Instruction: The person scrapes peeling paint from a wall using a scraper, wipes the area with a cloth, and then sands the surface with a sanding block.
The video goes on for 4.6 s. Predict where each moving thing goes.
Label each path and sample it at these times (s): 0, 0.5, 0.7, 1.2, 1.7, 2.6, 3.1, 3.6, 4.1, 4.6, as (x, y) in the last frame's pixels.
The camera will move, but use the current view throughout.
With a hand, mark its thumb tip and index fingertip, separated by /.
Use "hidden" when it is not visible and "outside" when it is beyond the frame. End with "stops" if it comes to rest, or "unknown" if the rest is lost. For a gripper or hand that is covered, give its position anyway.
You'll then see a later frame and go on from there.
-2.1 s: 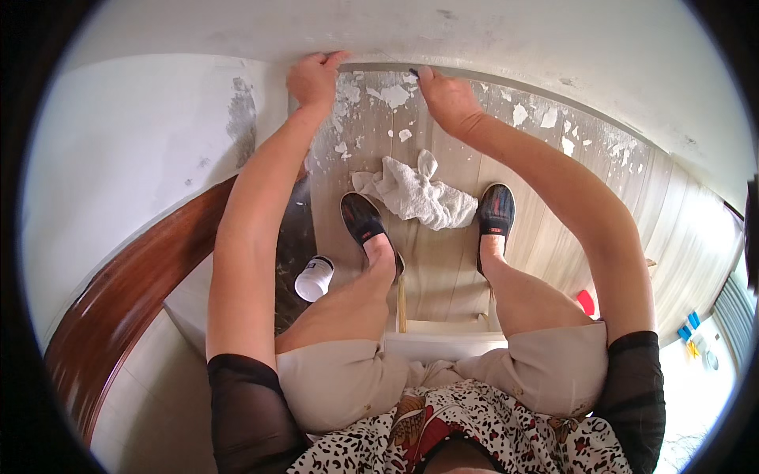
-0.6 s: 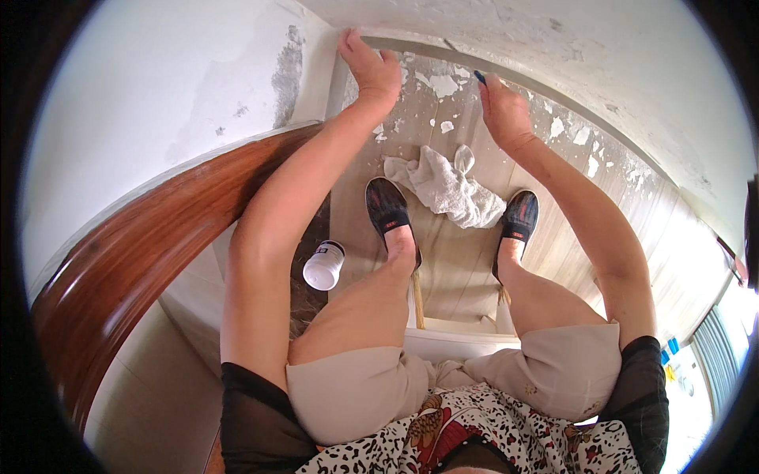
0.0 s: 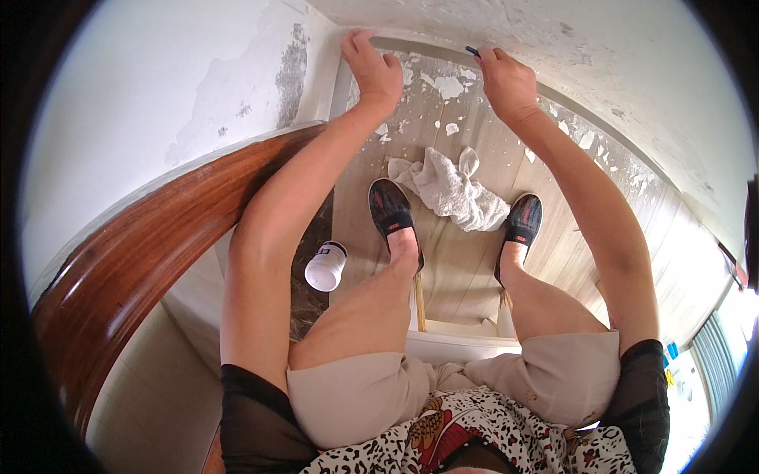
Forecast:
blue-handled metal scraper: (471, 50) (444, 41) (452, 50) (482, 52) (467, 51) (497, 60) (498, 67) (521, 73) (578, 139) (549, 228)
left hand: (385, 52)/(372, 26) (388, 61)/(367, 29) (390, 59)/(373, 28) (408, 40)/(394, 27) (386, 47)/(383, 33) (416, 67)/(429, 43) (417, 68)/(443, 42) (435, 66)/(469, 46) (452, 94)/(486, 78) (441, 176)/(440, 173)
right hand: (477, 56)/(484, 55) (466, 55)/(460, 45) (472, 63)/(467, 54) (488, 57)/(494, 55) (476, 57)/(481, 56) (504, 67)/(510, 67) (506, 75)/(511, 74) (530, 90)/(531, 82) (576, 143)/(578, 146) (552, 223)/(566, 218)

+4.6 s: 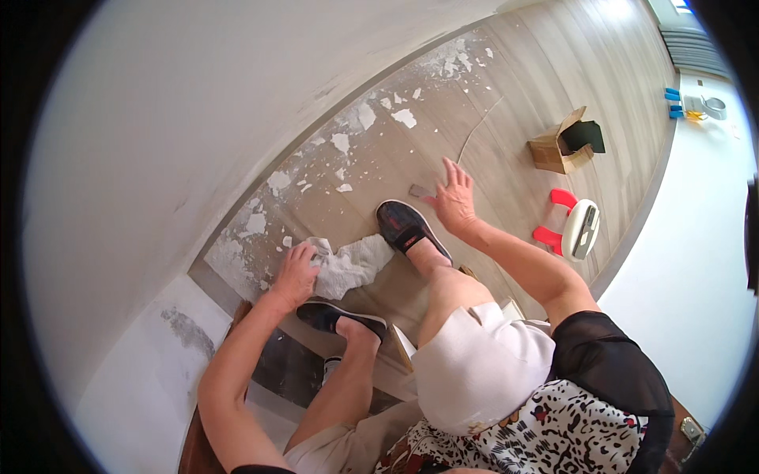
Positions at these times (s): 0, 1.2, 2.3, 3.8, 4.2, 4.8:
white cloth: (342, 265) (497, 8) (496, 12) (469, 33) (498, 8) (458, 21)
left hand: (315, 273)/(315, 270) (327, 188)/(336, 170) (365, 199)/(376, 178) (367, 219)/(376, 197) (356, 220)/(364, 199) (339, 232)/(348, 209)
right hand: (427, 193)/(432, 175) outside (505, 8)/(498, 16) (477, 25)/(488, 22) outside (463, 4)/(470, 12)

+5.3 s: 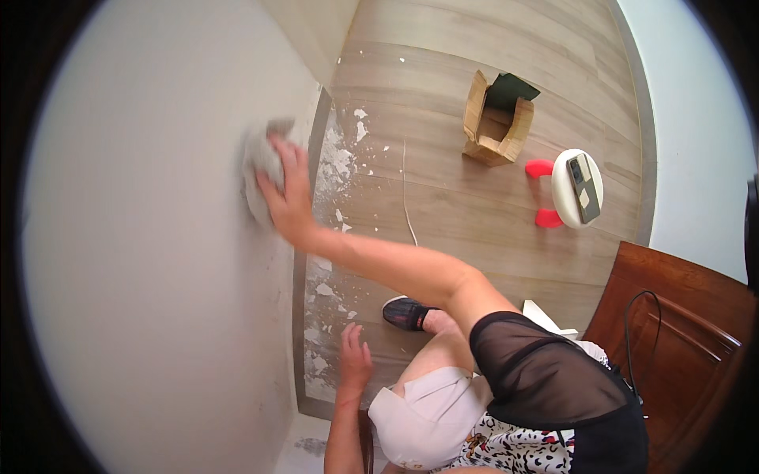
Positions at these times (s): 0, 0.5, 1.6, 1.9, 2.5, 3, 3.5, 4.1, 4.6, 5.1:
white cloth: (268, 169) (282, 290) (285, 278) (309, 146) (285, 304) (285, 343) (290, 300) (287, 374) (281, 369) (251, 403)
left hand: (366, 342)/(360, 324) (376, 345)/(370, 327) (357, 336)/(347, 319) (376, 339)/(366, 323) (371, 370)/(362, 354) (356, 359)/(343, 347) (352, 360)/(336, 349) (366, 398)/(352, 389) (350, 387)/(339, 380) (343, 378)/(334, 371)
right hand: (262, 174)/(271, 135) (292, 288)/(282, 263) (288, 269)/(285, 241) (307, 112)/(314, 104) (288, 279)/(289, 262) (307, 352)/(285, 349) (291, 286)/(294, 261) (312, 363)/(289, 353) (299, 359)/(289, 369) (270, 373)/(260, 390)

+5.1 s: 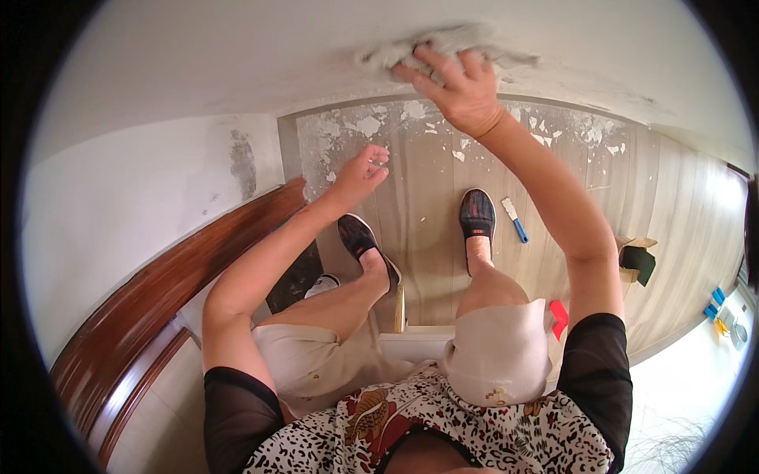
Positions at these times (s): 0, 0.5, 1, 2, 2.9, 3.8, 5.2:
blue-handled metal scraper: (516, 222) (516, 222) (516, 222) (516, 222) (514, 225) (443, 85) (430, 77)
white cloth: (434, 56) (421, 106) (444, 91) (434, 181) (442, 192) stops
left hand: (384, 168)/(385, 151) (406, 119)/(402, 125) (427, 87)/(421, 74) (432, 52)/(419, 72) (412, 62)/(412, 84) (411, 100)/(414, 101) (401, 97)/(405, 87)
right hand: (435, 77)/(406, 62) (429, 85)/(433, 77) (462, 72)/(455, 72) (424, 165)/(431, 162) (510, 223)/(517, 219) (437, 82)/(436, 79) (425, 79)/(425, 73)

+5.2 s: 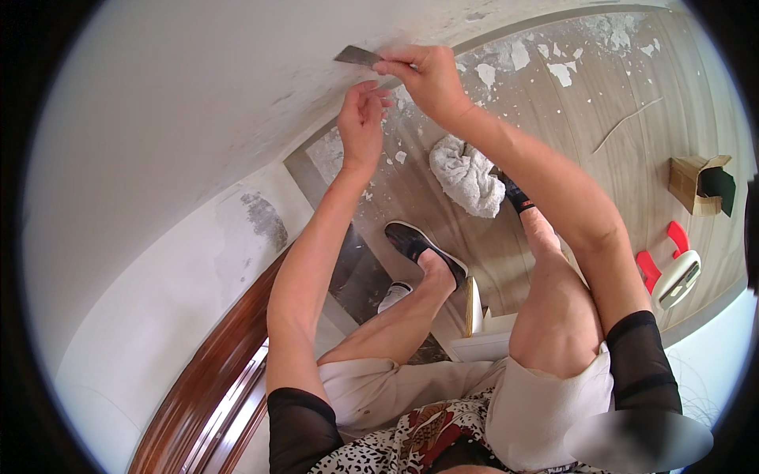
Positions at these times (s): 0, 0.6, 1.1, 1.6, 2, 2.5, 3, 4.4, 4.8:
blue-handled metal scraper: (379, 63) (387, 65) (396, 65) (389, 68) (386, 75) (396, 69) (382, 69) stops
left hand: (377, 93)/(378, 80) (378, 91)/(379, 79) (381, 95)/(383, 81) (384, 94)/(383, 80) (378, 100)/(379, 88) (382, 105)/(383, 89) (384, 103)/(387, 91) (357, 87)/(363, 75) (354, 84)/(359, 72)
right hand: (383, 64)/(382, 58) (383, 65)/(383, 60) (390, 62)/(387, 59) (383, 65)/(379, 64) (379, 73)/(377, 74) (390, 66)/(390, 64) (378, 64)/(378, 61) (381, 64)/(379, 58) (378, 69)/(377, 64)

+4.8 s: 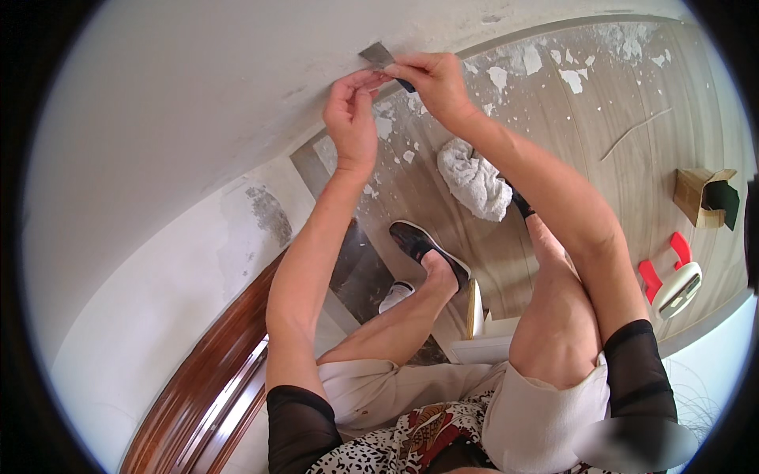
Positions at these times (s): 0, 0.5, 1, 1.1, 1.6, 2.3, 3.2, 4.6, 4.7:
blue-handled metal scraper: (395, 70) (398, 64) (397, 60) (400, 57) (439, 101) (412, 28) (367, 28) (346, 45) (344, 48)
left hand: (364, 82)/(369, 70) (364, 83)/(368, 70) (364, 83)/(370, 70) (364, 83)/(369, 69) (397, 90)/(397, 78) (406, 81)/(395, 62) (405, 71)/(406, 50) (406, 81)/(404, 57) (407, 81)/(405, 57)
right hand: (388, 68)/(388, 63) (391, 62)/(390, 56) (393, 58)/(391, 51) (395, 57)/(394, 50) (440, 102)/(437, 93) (429, 20)/(420, 4) (380, 20)/(365, 3) (360, 39)/(349, 23) (356, 41)/(346, 29)

